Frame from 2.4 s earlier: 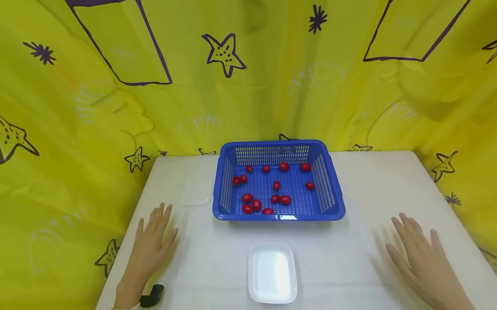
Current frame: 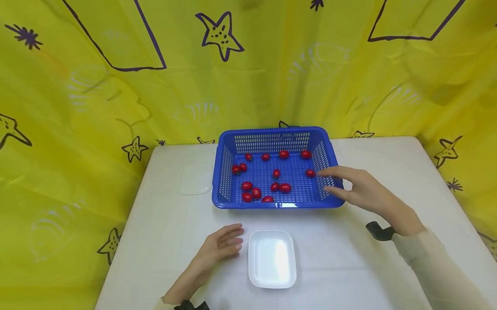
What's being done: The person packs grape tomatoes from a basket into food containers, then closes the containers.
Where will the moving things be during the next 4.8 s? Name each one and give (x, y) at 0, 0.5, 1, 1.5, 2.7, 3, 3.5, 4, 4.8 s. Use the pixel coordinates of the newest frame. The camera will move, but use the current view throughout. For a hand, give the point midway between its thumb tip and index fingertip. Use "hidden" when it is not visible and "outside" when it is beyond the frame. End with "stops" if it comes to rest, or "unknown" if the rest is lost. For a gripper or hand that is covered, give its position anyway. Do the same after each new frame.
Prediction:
red grape tomato: (285, 188) (285, 188) (285, 188) (285, 188) (284, 187) (285, 187) (290, 185) (291, 184) (292, 197)
left hand: (245, 236) (252, 239) (257, 242) (258, 243) (257, 243) stops
right hand: (326, 184) (310, 181) (294, 188) (293, 189) (287, 190) (287, 190) (293, 188) (294, 188) (296, 202)

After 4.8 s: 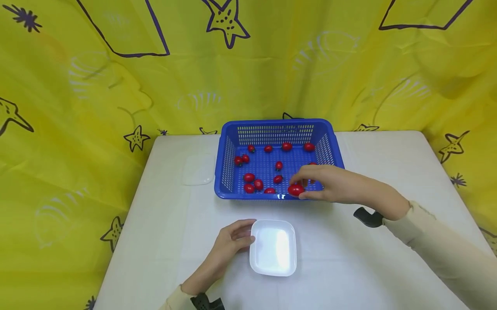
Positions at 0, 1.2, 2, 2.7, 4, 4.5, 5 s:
red grape tomato: (296, 189) (275, 233) (266, 251) stops
right hand: (299, 195) (279, 238) (269, 254) (267, 259) (272, 237) (274, 212) (281, 181)

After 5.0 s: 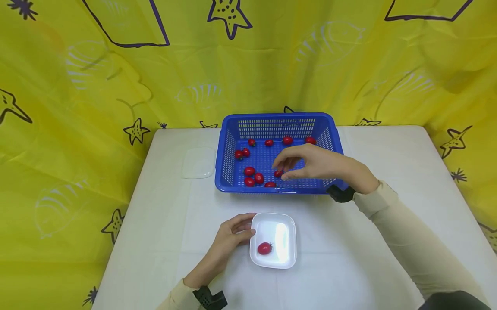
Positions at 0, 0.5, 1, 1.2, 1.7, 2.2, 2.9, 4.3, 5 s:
red grape tomato: (279, 159) (279, 159) (279, 159) (279, 159) (279, 159) (279, 159) (278, 157) (282, 171) (279, 196)
right hand: (282, 176) (283, 158) (282, 154) (281, 154) (282, 156) (281, 160) (281, 160) (284, 177) (282, 201)

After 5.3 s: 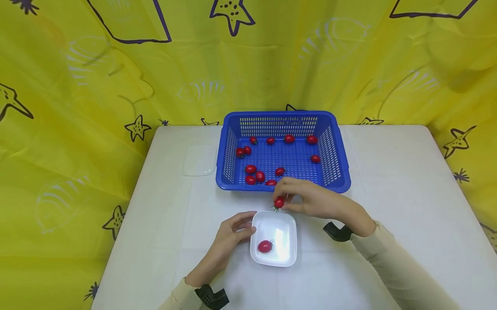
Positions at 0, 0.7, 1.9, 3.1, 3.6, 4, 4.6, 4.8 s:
red grape tomato: (279, 202) (274, 225) hidden (268, 223) stops
right hand: (282, 209) (277, 231) (277, 230) (282, 195) (286, 171) (287, 165) (287, 167) (286, 170)

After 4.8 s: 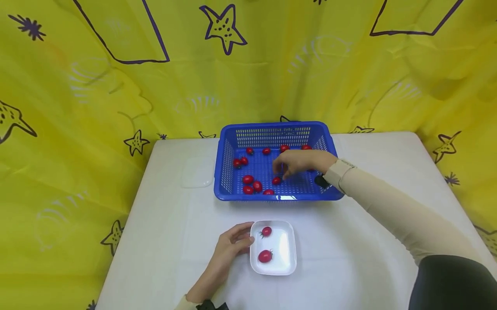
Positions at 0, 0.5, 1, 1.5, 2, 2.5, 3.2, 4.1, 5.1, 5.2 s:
red grape tomato: (276, 181) (276, 181) (278, 182) (277, 176) (275, 173) (273, 177) (272, 200) (272, 236) (268, 249) (268, 250)
right hand: (282, 178) (281, 182) (282, 184) (280, 179) (279, 175) (278, 181) (277, 204) (276, 241) (272, 252) (272, 252)

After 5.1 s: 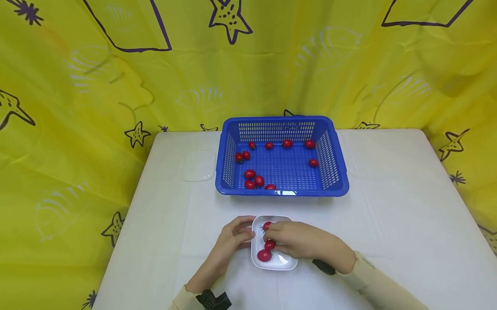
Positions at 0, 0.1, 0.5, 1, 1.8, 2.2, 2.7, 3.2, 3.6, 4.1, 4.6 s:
right hand: (274, 248) (274, 248) (274, 244) (273, 241) (279, 201) (276, 182) (270, 171) (264, 179) (263, 183) (265, 182) (264, 188)

